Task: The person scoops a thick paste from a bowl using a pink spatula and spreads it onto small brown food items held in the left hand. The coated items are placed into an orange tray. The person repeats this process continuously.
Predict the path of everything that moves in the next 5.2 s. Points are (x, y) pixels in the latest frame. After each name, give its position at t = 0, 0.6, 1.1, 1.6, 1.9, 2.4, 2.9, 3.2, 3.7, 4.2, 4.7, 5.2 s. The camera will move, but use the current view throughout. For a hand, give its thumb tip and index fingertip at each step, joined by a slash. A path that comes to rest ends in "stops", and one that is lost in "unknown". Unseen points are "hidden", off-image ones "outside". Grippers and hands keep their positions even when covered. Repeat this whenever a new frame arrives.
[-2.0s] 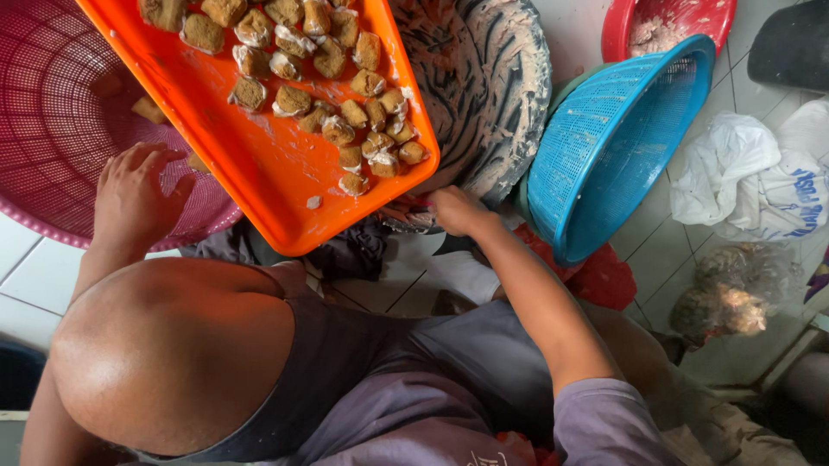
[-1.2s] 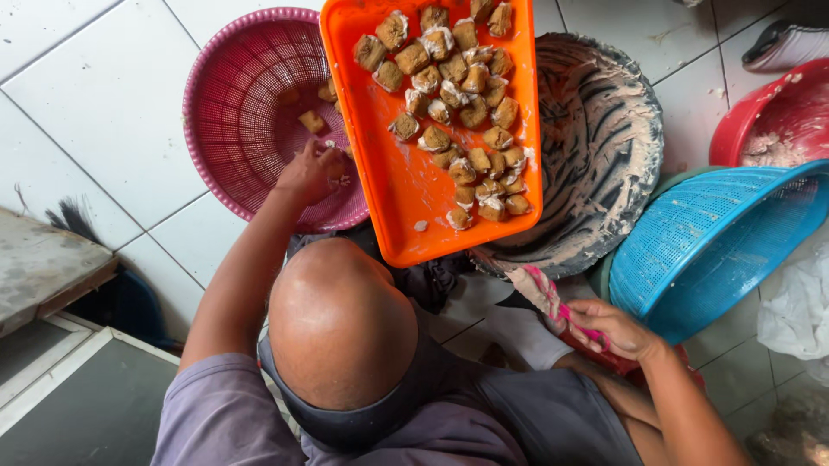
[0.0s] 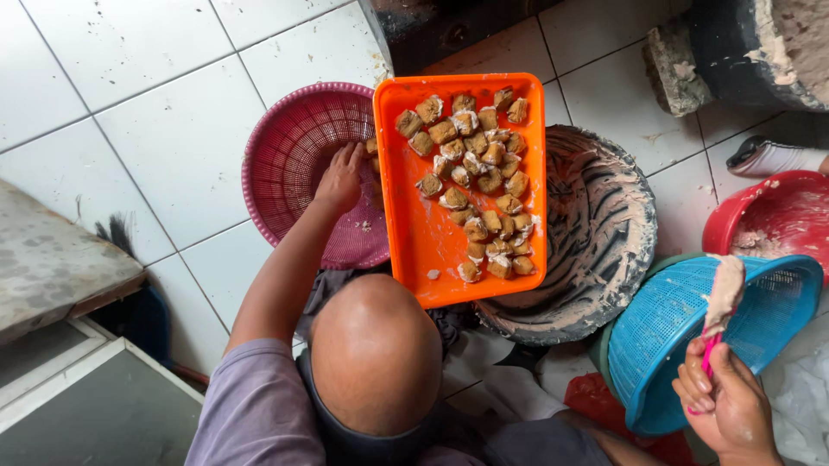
pink spatula: (716, 317) (770, 319) outside outside outside (823, 383) outside outside (824, 389) (795, 360) (571, 260) (541, 254)
brown fried tofu piece: hidden (308, 167) (664, 295) (657, 302) (660, 298) (690, 300) (708, 286) (708, 284) (626, 226) (481, 181) (481, 196) (481, 196)
left hand: (351, 183)/(359, 145) (329, 171)/(314, 162) (724, 383)/(746, 367) (745, 375)/(754, 357) (740, 368)/(744, 366) (817, 391)/outside (821, 422)/outside outside (712, 345)/(728, 306) (525, 209)/(526, 175) (486, 338)/(480, 327) (471, 328)/(463, 311)
right hand: (729, 347)/(691, 349) (775, 351)/(738, 359) (759, 382)/(753, 361) (765, 393)/(765, 377) (777, 396)/(766, 382) outside/(797, 407) outside outside (828, 440)/(806, 426) (769, 410)/(743, 387) (589, 287)/(596, 274) (542, 283)/(542, 277)

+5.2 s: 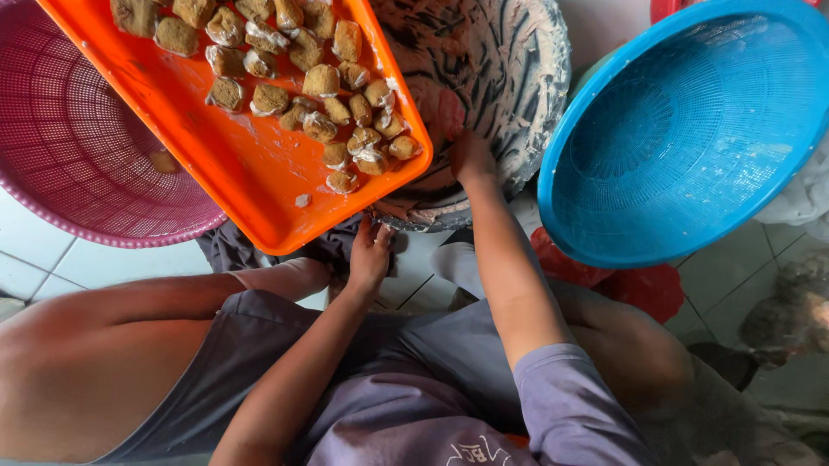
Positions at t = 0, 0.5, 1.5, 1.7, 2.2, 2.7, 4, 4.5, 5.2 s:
pink spatula: (448, 116) (409, 186) (476, 175) (494, 172) (590, 147) (606, 98) (637, 171) (663, 194) (726, 206)
brown fried tofu piece: hidden hidden hidden hidden hidden (312, 57) (563, 135) (599, 162) (603, 196)
left hand: (386, 227)/(377, 211) (391, 229)/(388, 209) (67, 58)/(63, 57) (152, 58)/(116, 38) (93, 52)/(67, 40) (341, 63)/(318, 48) (559, 156)/(572, 115) (609, 189)/(636, 162) (614, 258)/(625, 186)
right hand: (458, 150)/(458, 143) (408, 181)/(404, 176) (481, 226)/(483, 196) (492, 220)/(499, 202) (573, 203)/(583, 181) (539, 186)/(562, 170) (637, 208)/(589, 214) (665, 235)/(661, 213) (720, 250)/(804, 198)

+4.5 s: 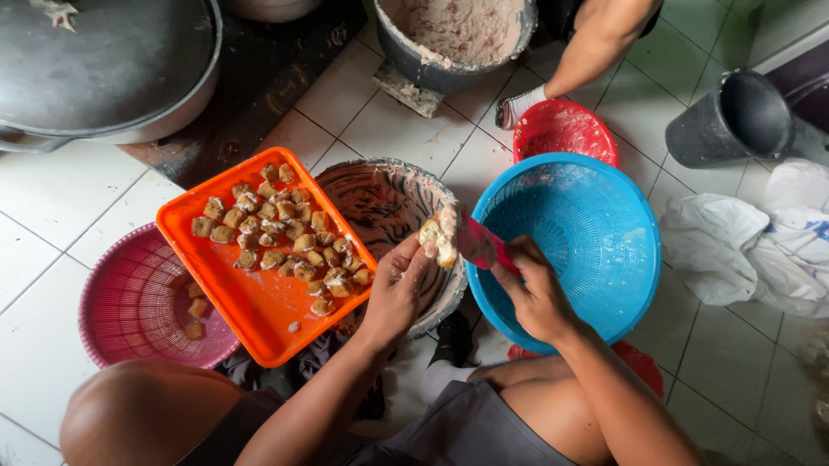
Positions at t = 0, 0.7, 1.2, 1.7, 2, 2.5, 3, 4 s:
pink spatula: (482, 246) (489, 235) (452, 280) (451, 247) (474, 243) (442, 218) (422, 248) (413, 325)
brown fried tofu piece: (438, 239) (441, 253) (383, 251) (395, 238) (262, 253) (212, 254) stops
left hand: (434, 246)/(452, 233) (451, 279)/(445, 243) (412, 240)/(414, 221) (397, 260)/(386, 237) (279, 260)/(261, 251) (183, 271)/(171, 273) (202, 320)/(193, 322) (192, 322)/(181, 325)
right hand: (495, 268)/(491, 258) (511, 261)/(519, 219) (491, 293)/(493, 255) (481, 287)/(459, 278) (485, 270)/(461, 263) (450, 238)/(449, 239) (430, 261)/(432, 257) (416, 319)/(439, 329)

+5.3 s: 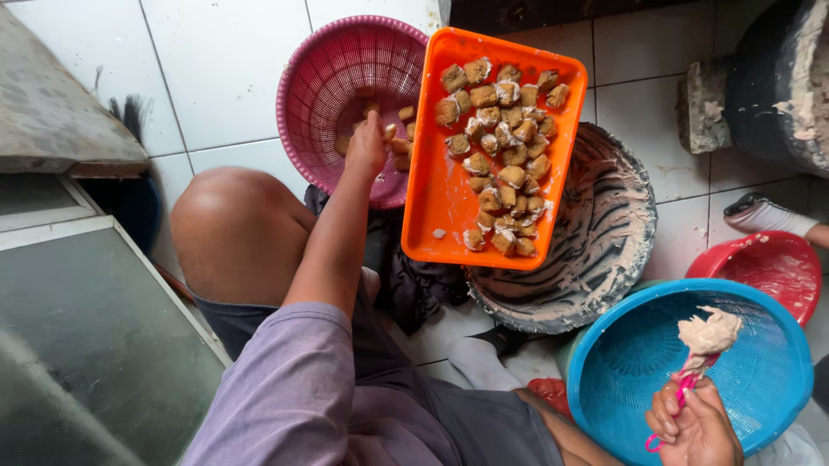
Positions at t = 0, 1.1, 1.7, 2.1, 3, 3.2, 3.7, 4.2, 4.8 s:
pink spatula: (697, 359) (772, 409) (763, 416) (793, 437) (753, 437) (763, 432) (755, 436) (727, 423) (716, 389)
brown fried tofu piece: (387, 132) (669, 400) (707, 349) (766, 399) (734, 351) (727, 375) (554, 253) (482, 213) (493, 207)
left hand: (387, 141)/(377, 121) (702, 433)/(700, 423) (741, 376)/(754, 361) outside/(828, 405) (766, 390)/(810, 386) (764, 429)/(804, 413) (578, 278)/(576, 259) (494, 228)/(480, 209) (388, 174)/(385, 157)
right hand: (692, 391)/(680, 379) (712, 433)/(711, 418) (759, 445)/(705, 418) outside/(785, 440) outside/(788, 462) outside/(740, 443) (756, 465)/(696, 452) (734, 449)/(677, 437) (721, 410)/(669, 402)

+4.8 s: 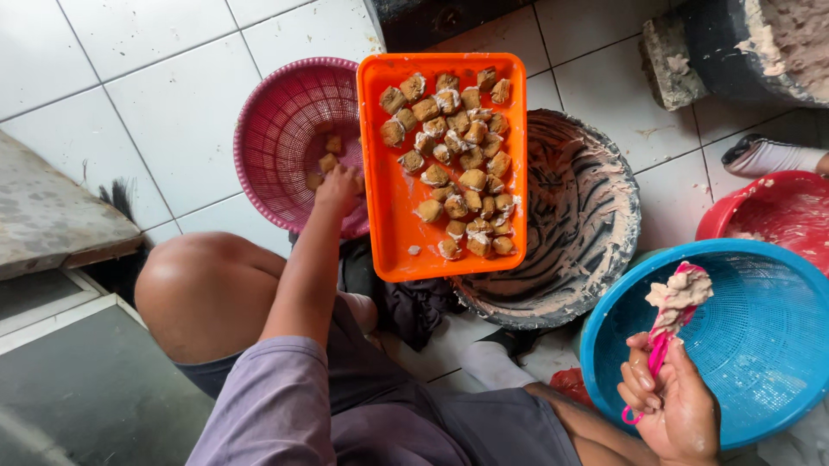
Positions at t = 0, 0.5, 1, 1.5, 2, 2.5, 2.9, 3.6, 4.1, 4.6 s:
pink spatula: (671, 321) (669, 316) (716, 325) (712, 324) (687, 316) (704, 320) (710, 341) (690, 328) (728, 343) (572, 259)
brown fried tofu piece: hidden (294, 108) (618, 325) (600, 299) (644, 312) (642, 292) (617, 272) (599, 270) (424, 152) (375, 145)
left hand: (353, 189)/(348, 174) (319, 119)/(305, 114) (630, 357)/(646, 348) (635, 302)/(630, 309) (690, 344)/(710, 302) (682, 347)/(711, 287) (652, 325)/(663, 284) (648, 319)/(647, 279) (440, 166)/(421, 126) (309, 150)/(302, 139)
right hand: (679, 340)/(632, 344) (675, 341)/(630, 341) (645, 356)/(655, 341) (658, 353)/(654, 343) (686, 357)/(674, 351) (710, 357)/(707, 351) (718, 375)/(733, 365) (699, 374)/(677, 359) (723, 372)/(678, 349) (602, 283)/(597, 271)

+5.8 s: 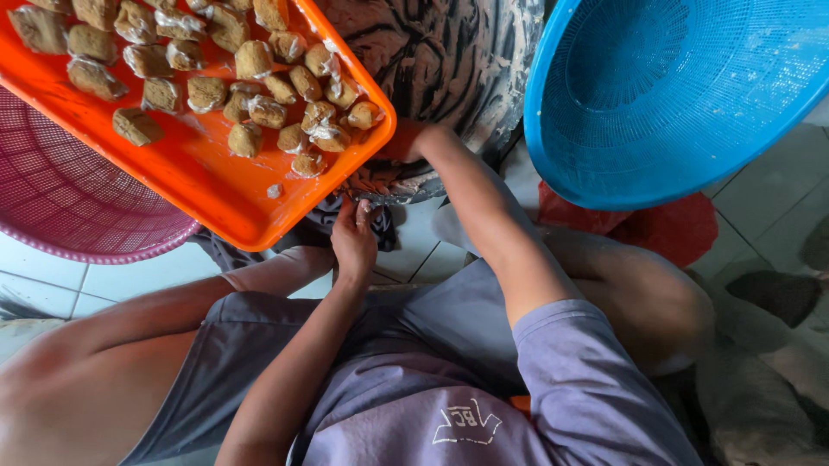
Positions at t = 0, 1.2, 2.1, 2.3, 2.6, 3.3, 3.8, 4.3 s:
pink spatula: hidden (470, 171) (541, 119) (568, 115) (653, 126) (646, 155) (598, 175) (607, 180)
brown fried tofu piece: hidden hidden outside (88, 61) (552, 220) (545, 218) (542, 165) (510, 181)
left hand: (363, 201)/(365, 194) outside outside/(7, 122) (81, 86)/(115, 88) (545, 233)/(551, 231) (524, 208)/(532, 207) (505, 202)/(517, 150) (546, 214)/(526, 122)
right hand: (360, 152)/(352, 140) (496, 200)/(486, 190) (528, 207)/(524, 170) (525, 222)/(533, 184) (552, 248)/(580, 214) (596, 248)/(590, 228) (646, 240)/(609, 209) (650, 229)/(681, 193)

